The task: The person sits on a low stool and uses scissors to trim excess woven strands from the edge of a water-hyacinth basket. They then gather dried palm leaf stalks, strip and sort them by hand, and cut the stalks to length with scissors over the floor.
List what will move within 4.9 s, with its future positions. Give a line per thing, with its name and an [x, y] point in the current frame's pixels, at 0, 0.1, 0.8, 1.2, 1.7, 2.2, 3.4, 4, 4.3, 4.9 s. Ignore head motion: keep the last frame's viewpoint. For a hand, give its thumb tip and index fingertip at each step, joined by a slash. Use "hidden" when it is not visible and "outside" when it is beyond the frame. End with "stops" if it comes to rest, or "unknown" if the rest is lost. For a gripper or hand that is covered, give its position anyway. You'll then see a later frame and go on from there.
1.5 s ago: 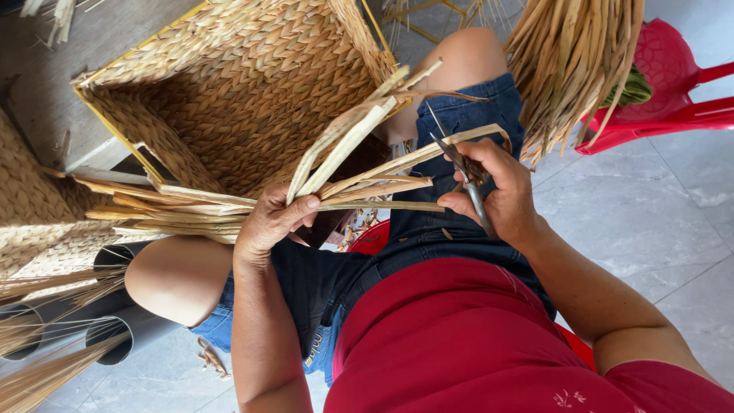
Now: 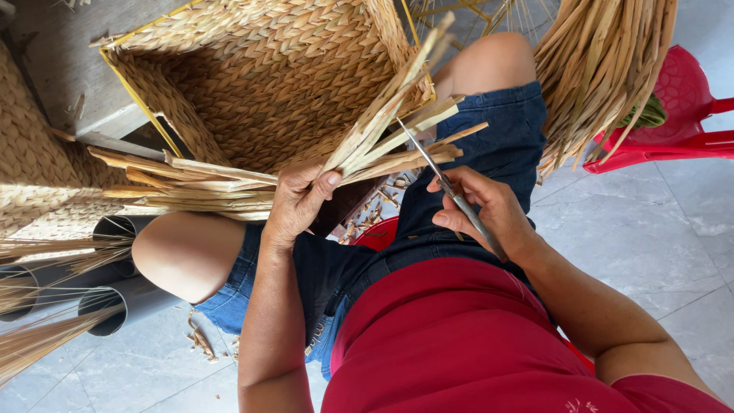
metal scissors: [447, 187] [448, 185] [446, 184] [436, 180] [430, 181] [491, 167] [478, 161] [536, 146] [376, 189] [388, 230]
bundle of dried stalks: [296, 186] [296, 185] [298, 189] [296, 192] [297, 193] [292, 198] [296, 201] [296, 202] [290, 201] [300, 218]
left hand: [337, 175]/[336, 184] [338, 176]/[338, 183] [341, 187]/[342, 182] [330, 180]/[344, 178] [341, 183]/[351, 183] [320, 189]/[330, 192] [340, 197]/[346, 203] [393, 194]/[373, 188] [396, 206]/[386, 190] [286, 228]/[323, 190]
right hand: [432, 220]/[433, 190] [433, 216]/[433, 189] [429, 216]/[431, 183] [424, 212]/[435, 176] [421, 214]/[432, 177] [470, 196]/[473, 166] [458, 196]/[465, 156] [464, 187]/[501, 138] [378, 227]/[377, 171] [392, 247]/[383, 217]

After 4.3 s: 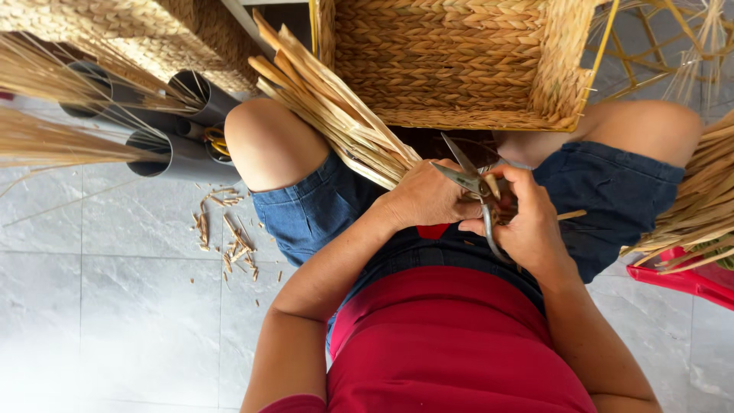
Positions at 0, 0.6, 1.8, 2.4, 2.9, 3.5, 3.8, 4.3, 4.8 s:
metal scissors: [479, 189] [468, 233] [605, 163] [546, 169] [601, 137] [561, 146] [503, 182] [491, 190] [501, 187]
bundle of dried stalks: [384, 155] [392, 176] [481, 169] [452, 164] [426, 142] [441, 157] [421, 149] [423, 157] [432, 165]
single dried stalk: hidden hidden [526, 154] [492, 197] [474, 191] [489, 201] [469, 191] [476, 201] [479, 207]
left hand: [483, 215]/[480, 194] [379, 178]/[424, 162] [502, 199]/[505, 184] [486, 181]/[487, 161] [468, 156]/[464, 139] [486, 165]/[479, 155] [464, 157]/[456, 143] [470, 166]/[461, 154] [481, 182]/[474, 167]
right hand: [459, 225]/[491, 173] [460, 250]/[471, 219] [540, 192]/[586, 146] [497, 185]/[535, 146] [536, 142]/[574, 118] [503, 173]/[539, 123] [469, 240]/[505, 160] [462, 228]/[491, 169] [468, 228]/[497, 174]

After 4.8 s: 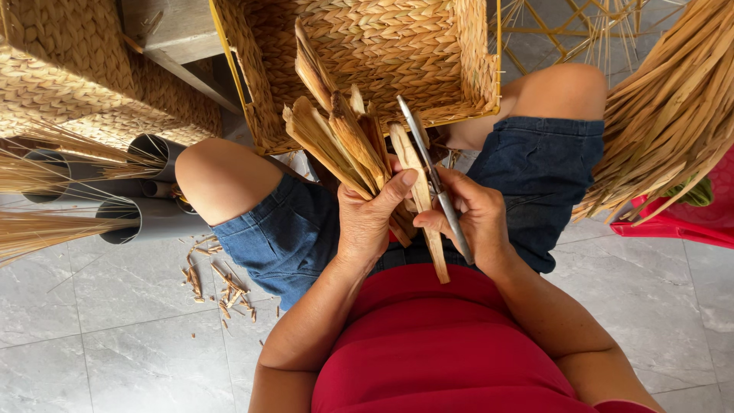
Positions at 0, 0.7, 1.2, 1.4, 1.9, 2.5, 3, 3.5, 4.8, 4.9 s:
metal scissors: [434, 178] [464, 177] [447, 200] [446, 201] [450, 198] [456, 184] [658, 116] [498, 59] [417, 173] [412, 179]
bundle of dried stalks: [361, 172] [371, 174] [374, 173] [373, 174] [379, 179] [369, 171] [310, 165] [312, 173] [340, 173] [341, 171]
single dried stalk: [421, 201] [431, 209] [431, 208] [431, 210] [435, 212] [425, 203] [529, 2] [413, 43] stops
left hand: [408, 178]/[400, 166] [415, 186]/[411, 170] [418, 186]/[410, 172] [420, 187]/[410, 174] [424, 193]/[419, 180] [412, 182]/[403, 170] [314, 159]/[324, 152] [331, 168]/[334, 160] [377, 172]/[373, 162] [381, 173]/[377, 163]
right hand: [413, 222]/[428, 167] [446, 211]/[437, 170] [431, 237]/[427, 182] [435, 239]/[429, 186] [433, 234]/[431, 181] [431, 217]/[438, 182] [675, 72]/[695, 57] [470, 74]/[486, 39] [396, 210]/[409, 150] [392, 220]/[403, 161]

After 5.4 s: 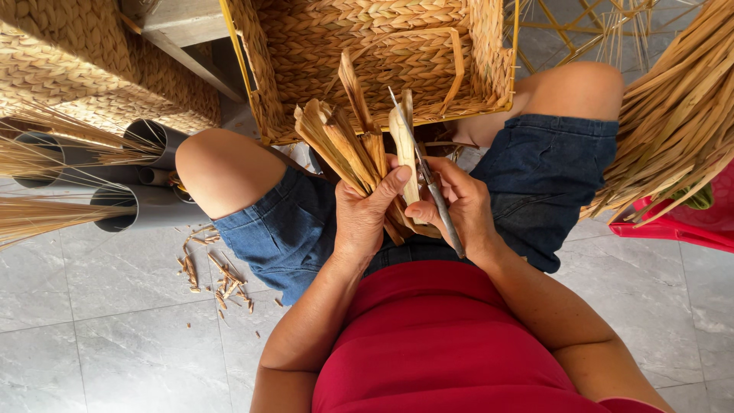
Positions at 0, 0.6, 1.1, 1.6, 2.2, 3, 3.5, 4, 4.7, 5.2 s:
metal scissors: [429, 178] [467, 186] [458, 174] [438, 191] [445, 194] [519, 143] [640, 43] [548, 77] [439, 117] [418, 110]
bundle of dried stalks: [361, 170] [377, 174] [366, 175] [373, 176] [378, 180] [357, 178] [334, 183] [338, 183] [382, 178] [371, 157]
single dried stalk: [409, 178] [425, 197] [422, 192] [423, 193] [430, 197] [477, 165] [494, 18] [457, 17] [395, 16] [395, 16]
single dried stalk: hidden hidden hidden hidden hidden hidden hidden hidden [414, 155] [401, 164]
left hand: [401, 174]/[400, 162] [420, 188]/[413, 175] [412, 182]/[405, 170] [415, 181]/[405, 173] [423, 185]/[414, 179] [398, 176]/[390, 165] [362, 173]/[363, 167] [367, 175]/[364, 164] [406, 186]/[404, 170] [396, 159]/[391, 134]
right hand: [407, 213]/[414, 164] [430, 215]/[444, 182] [440, 203]/[432, 172] [420, 231]/[425, 173] [430, 231]/[428, 183] [479, 169]/[493, 150] [727, 12]/[673, 38] unknown

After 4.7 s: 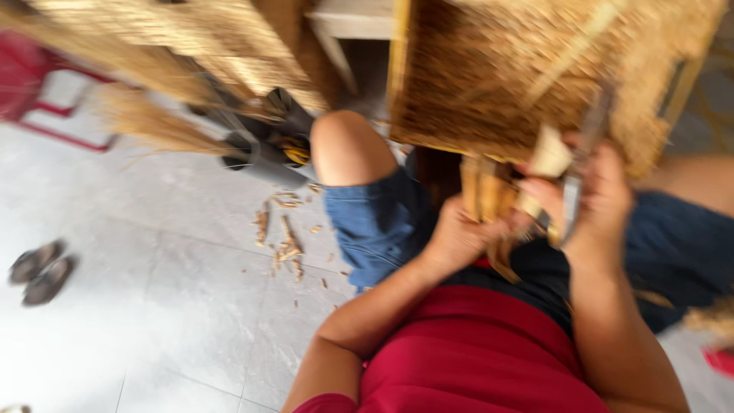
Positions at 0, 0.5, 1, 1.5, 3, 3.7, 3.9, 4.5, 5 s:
metal scissors: [579, 166] [562, 153] [582, 143] [550, 199] [559, 248] [568, 239] [552, 245] [547, 240] [549, 246]
bundle of dried stalks: [487, 206] [486, 183] [495, 182] [448, 186] [475, 208] [475, 204] [479, 203] [483, 206] [485, 212]
single dried stalk: [533, 195] [518, 199] [524, 197] [504, 207] [526, 245] [526, 242] [529, 238] [529, 240] [531, 248]
left hand: [510, 221]/[513, 206] [513, 193]/[515, 167] [519, 195]/[521, 184] [492, 191]/[490, 180] [525, 230]/[521, 213] [519, 223]/[519, 206] [522, 221]/[521, 206] [526, 226]/[521, 216] [528, 233]/[524, 220]
right hand: [530, 184]/[564, 149] [523, 171]/[543, 140] [538, 167]/[558, 142] [517, 237]/[544, 176] [514, 270]/[540, 232] [535, 266]/[540, 220] [525, 276]/[536, 220] [523, 277]/[533, 224] [523, 274]/[533, 230]

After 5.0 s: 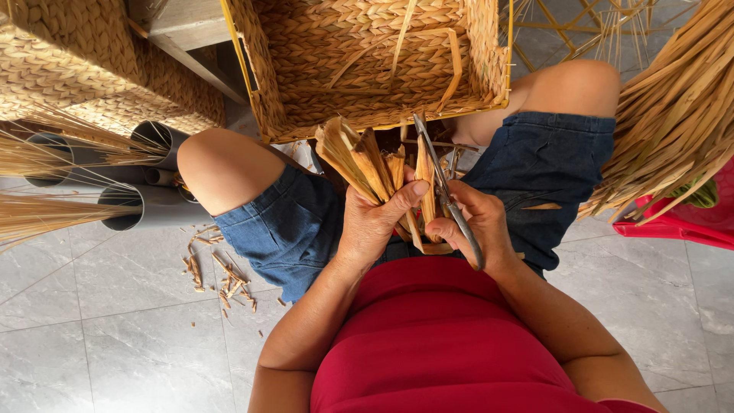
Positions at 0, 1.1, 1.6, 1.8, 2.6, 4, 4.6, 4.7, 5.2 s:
metal scissors: [444, 193] [441, 187] [428, 188] [427, 188] [434, 189] [493, 29] [386, 136] [399, 119] [394, 127]
bundle of dried stalks: [374, 181] [347, 176] [349, 174] [349, 174] [364, 176] [294, 146] [328, 145] [325, 145] [323, 150]
single dried stalk: [428, 201] [405, 180] [406, 174] [408, 172] [423, 183] [400, 64] stops
single dried stalk: hidden hidden hidden hidden hidden hidden [364, 170] [361, 170] [384, 166]
left hand: [417, 188]/[412, 177] [390, 169]/[391, 150] [394, 171]/[398, 168] [395, 169]/[403, 168] [409, 175]/[407, 169] [314, 133]/[307, 121] [357, 139]/[356, 124] [353, 137]/[354, 125] [350, 142]/[348, 137]
right hand: [429, 227]/[428, 182] [419, 229]/[439, 171] [405, 227]/[434, 170] [406, 227]/[433, 174] [412, 225]/[433, 177] outside [371, 154]/[378, 121] [373, 150]/[382, 118] [377, 147]/[390, 115]

